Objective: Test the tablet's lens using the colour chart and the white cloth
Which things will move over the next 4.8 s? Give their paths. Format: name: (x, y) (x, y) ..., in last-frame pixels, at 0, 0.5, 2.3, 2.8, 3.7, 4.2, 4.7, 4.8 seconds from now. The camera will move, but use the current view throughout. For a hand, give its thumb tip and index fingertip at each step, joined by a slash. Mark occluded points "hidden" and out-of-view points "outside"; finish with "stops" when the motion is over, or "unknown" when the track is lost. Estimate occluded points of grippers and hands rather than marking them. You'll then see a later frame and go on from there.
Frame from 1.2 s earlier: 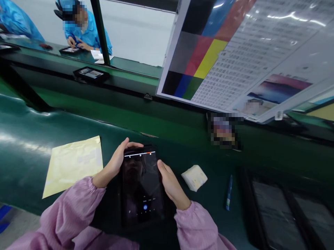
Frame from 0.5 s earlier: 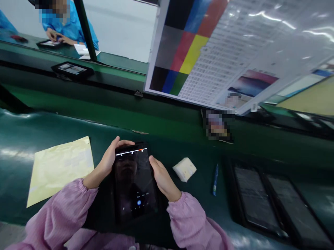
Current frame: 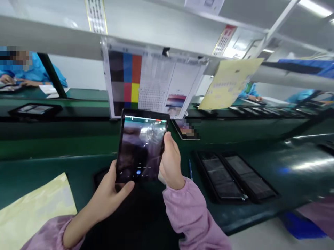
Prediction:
black tablet: (142, 147) (154, 139) (159, 136) (158, 131) (125, 195) (126, 190) stops
folded white cloth: (165, 174) (165, 174) hidden hidden (163, 175) (153, 160) (147, 155) (145, 157)
left hand: (130, 176)/(125, 161) (146, 175)/(128, 159) unknown

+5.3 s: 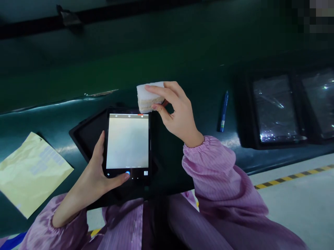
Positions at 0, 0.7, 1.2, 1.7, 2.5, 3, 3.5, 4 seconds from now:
black tablet: (128, 145) (128, 145) (128, 145) (128, 146) (112, 164) (118, 117) (128, 56) (132, 42)
folded white cloth: (150, 97) (150, 97) (149, 97) (151, 98) (168, 84) (189, 78) (195, 73) (200, 74)
black tray: (102, 144) (102, 144) (102, 144) (102, 144) (121, 158) (124, 118) (133, 59) (136, 47)
left hand: (128, 168)/(102, 130) (128, 168)/(100, 131) (128, 174)/(99, 131) (107, 146)/(104, 133) (100, 190)/(87, 166) (125, 144)/(97, 124) (122, 89)/(111, 71) (125, 76)/(117, 62)
right hand: (157, 102)/(144, 90) (157, 102)/(145, 91) (155, 100)/(146, 91) (158, 103)/(147, 91) (173, 90)/(172, 69) (192, 82)/(191, 61) (196, 75)/(211, 55) (154, 95)/(150, 86)

